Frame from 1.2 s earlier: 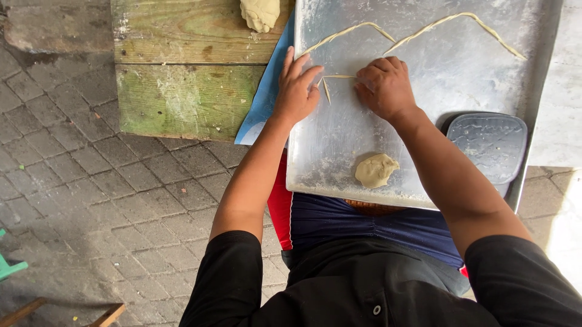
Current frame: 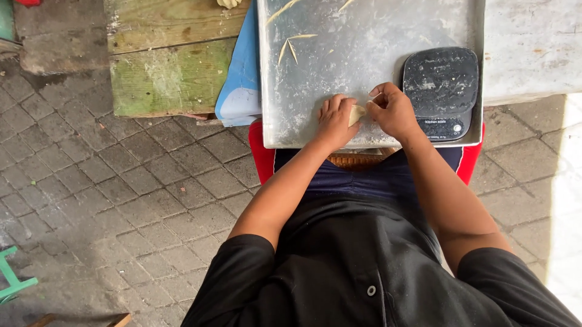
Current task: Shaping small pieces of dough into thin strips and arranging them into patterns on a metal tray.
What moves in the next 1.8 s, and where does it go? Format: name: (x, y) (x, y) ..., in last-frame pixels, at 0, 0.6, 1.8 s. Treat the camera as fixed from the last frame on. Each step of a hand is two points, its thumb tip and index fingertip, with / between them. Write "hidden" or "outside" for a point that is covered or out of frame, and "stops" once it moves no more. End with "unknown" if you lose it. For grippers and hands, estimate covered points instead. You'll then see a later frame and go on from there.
left hand: (359, 126)/(354, 104) (358, 126)/(354, 104) (340, 127)/(339, 114)
right hand: (370, 107)/(368, 103) (377, 104)/(377, 98) (347, 116)/(348, 119)

